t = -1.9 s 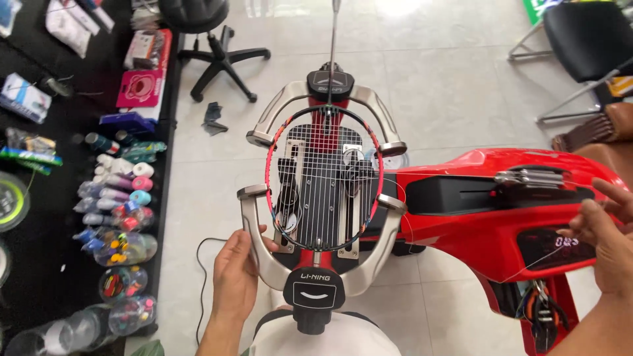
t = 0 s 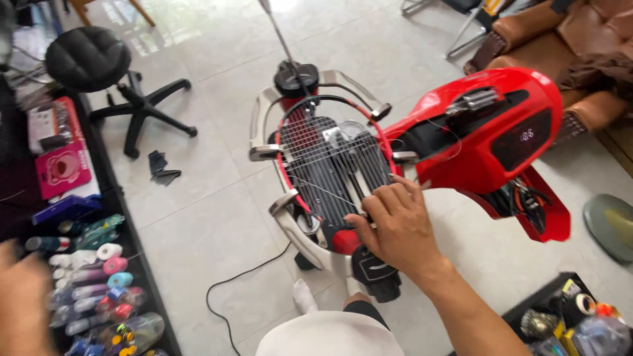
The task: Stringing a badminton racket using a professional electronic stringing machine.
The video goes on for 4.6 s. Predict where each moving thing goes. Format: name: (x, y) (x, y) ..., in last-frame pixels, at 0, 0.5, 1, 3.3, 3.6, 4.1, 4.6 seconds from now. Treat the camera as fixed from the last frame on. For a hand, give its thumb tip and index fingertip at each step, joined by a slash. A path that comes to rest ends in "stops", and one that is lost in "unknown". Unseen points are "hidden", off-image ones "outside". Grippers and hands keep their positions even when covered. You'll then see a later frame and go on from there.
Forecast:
red and black badminton racket: (334, 161) (339, 166) (349, 164) (327, 165) (329, 161) stops
thin white racket string: (302, 184) (296, 185) (250, 185) (285, 221) (278, 225) (306, 221) (314, 223)
left hand: (60, 241)/(61, 230) (262, 193)/(262, 189) (35, 264)/(36, 260) (208, 350)/(206, 340) (199, 300)/(192, 277) (300, 224)/(300, 223) (314, 229)/(309, 223)
right hand: (349, 217)/(365, 210) (348, 222)/(366, 211) (355, 220)/(371, 204) (336, 215)/(326, 168) (358, 306)/(344, 298) (367, 193)/(333, 201) (354, 195)/(325, 198)

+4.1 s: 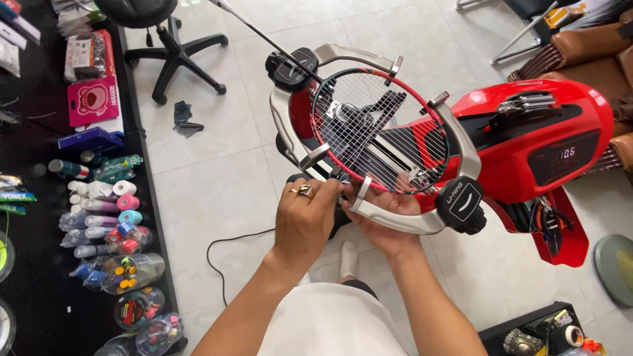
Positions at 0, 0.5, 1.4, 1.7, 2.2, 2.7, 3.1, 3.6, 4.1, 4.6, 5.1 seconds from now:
red and black badminton racket: (380, 132) (383, 133) (380, 132) (381, 132) (384, 132) (384, 132) (390, 134) (397, 135) stops
silver racket mounting turntable: (376, 141) (379, 142) (377, 141) (378, 141) (382, 141) (382, 140) (387, 142) (395, 143) stops
thin white racket string: (342, 188) (350, 191) (356, 192) (357, 191) (359, 191) (358, 181) (363, 180) (368, 180) stops
left hand: (334, 191)/(335, 189) (349, 197)/(347, 189) (355, 191)/(351, 189) (356, 191)/(351, 187) (356, 188)/(353, 184) (354, 189)/(357, 171) (363, 189)/(365, 171) (348, 190)/(369, 172) (346, 189)/(373, 173) (343, 191)/(378, 171) (343, 187)/(377, 169)
right hand: (405, 175)/(369, 176) (390, 175)/(358, 173) (385, 175)/(354, 173) (385, 175)/(357, 172) (386, 175)/(356, 173) (387, 181)/(356, 174) (383, 187)/(358, 174) (386, 194)/(359, 176) (387, 198)/(365, 179) (391, 197)/(369, 178) (395, 194)/(370, 176)

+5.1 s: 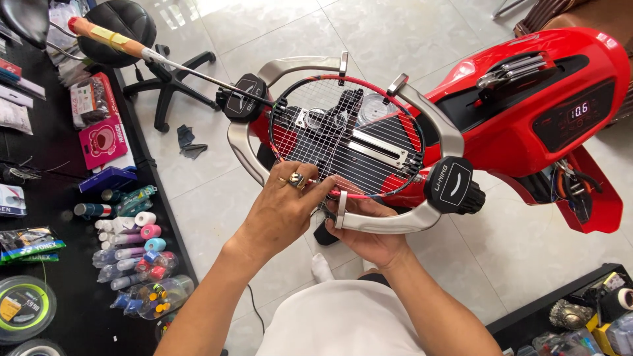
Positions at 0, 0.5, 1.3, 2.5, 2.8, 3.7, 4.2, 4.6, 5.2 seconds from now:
thin white racket string: (331, 191) (328, 199) (330, 211) (338, 204) (341, 195) (344, 184) (347, 180) (347, 178) (368, 153)
left hand: (305, 199)/(333, 177) (304, 195)/(336, 180) (314, 196)/(345, 172) (324, 183)/(357, 155) (324, 182)/(359, 155) (318, 178)/(360, 156) (329, 167)/(363, 153) (326, 173)/(361, 150) (364, 173)/(367, 143)
right hand: (363, 195)/(337, 181) (363, 199)/(337, 184) (378, 191)/(350, 177) (394, 169)/(358, 157) (399, 168)/(359, 156) (398, 173)/(358, 157) (401, 170)/(358, 155) (402, 170)/(358, 154) (405, 171)/(363, 151)

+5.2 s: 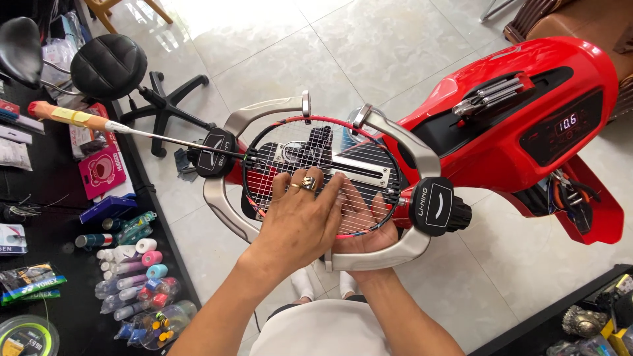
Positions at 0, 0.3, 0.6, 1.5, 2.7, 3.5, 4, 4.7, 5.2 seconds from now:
silver racket mounting turntable: (321, 181) (322, 182) (321, 185) (319, 188) (319, 190) stops
thin white racket string: (341, 183) (343, 181) (344, 175) (344, 160) (347, 154) stops
left hand: (336, 206)/(337, 175) (341, 205)/(341, 173) (341, 203)/(341, 168) (339, 194)/(340, 161) (342, 185)/(342, 154) (343, 177)/(344, 149) (344, 176)/(346, 146) (345, 175)/(345, 145) (349, 173)/(346, 146)
right hand: (382, 197)/(339, 179) (384, 194)/(340, 176) (376, 192)/(344, 173) (369, 190)/(344, 166) (365, 181)/(340, 156) (366, 175)/(342, 150) stops

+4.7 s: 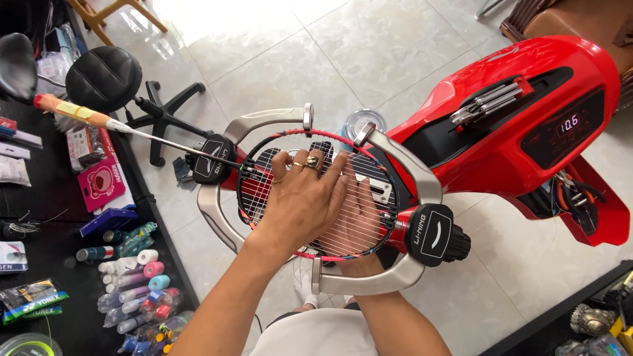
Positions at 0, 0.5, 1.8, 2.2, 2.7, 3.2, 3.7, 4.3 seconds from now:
red and black badminton racket: (318, 195) (317, 196) (315, 199) (315, 199) (306, 199) (306, 195) stops
thin white racket string: (347, 155) (347, 157) (330, 206) (330, 193) (331, 139) (337, 134) (333, 151) (336, 153)
left hand: (342, 182)/(341, 152) (346, 181)/(343, 153) (335, 144)/(345, 142) (347, 137)/(347, 137) (322, 119)/(328, 119) (332, 133)/(336, 125) (328, 152)/(327, 150) (330, 157)/(320, 156)
right hand: (363, 180)/(339, 155) (365, 180)/(341, 154) (340, 294)/(338, 263) (513, 210)/(485, 186) (376, 112)/(336, 134) (365, 111)/(335, 134) (362, 115)/(333, 136) (362, 120)/(335, 138)

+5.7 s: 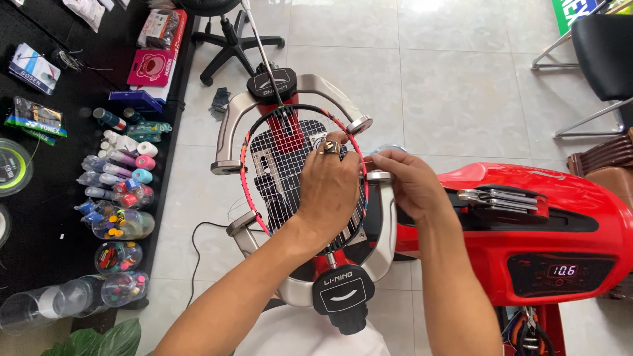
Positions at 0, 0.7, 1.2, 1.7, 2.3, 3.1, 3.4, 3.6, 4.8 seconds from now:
red and black badminton racket: (304, 180) (304, 180) (304, 180) (304, 180) (338, 167) (323, 153) (314, 151) (300, 156) (307, 170)
silver racket mounting turntable: (306, 193) (306, 193) (306, 193) (306, 193) (334, 183) (314, 166) (307, 164) (296, 168) (311, 184)
thin white racket string: (364, 161) (331, 174) (320, 172) (189, 226) (352, 183) (327, 222) (404, 226) (433, 220) (465, 251)
left hand: (352, 170)/(353, 162) (254, 199)/(259, 200) (166, 202)/(167, 194) (63, 253)/(68, 247) (179, 270)/(174, 245) (240, 246)/(235, 207) (251, 259)/(249, 231) (259, 273)/(251, 245) (356, 296)/(331, 275)
right hand: (383, 154)/(373, 158) (447, 136)/(439, 145) unknown

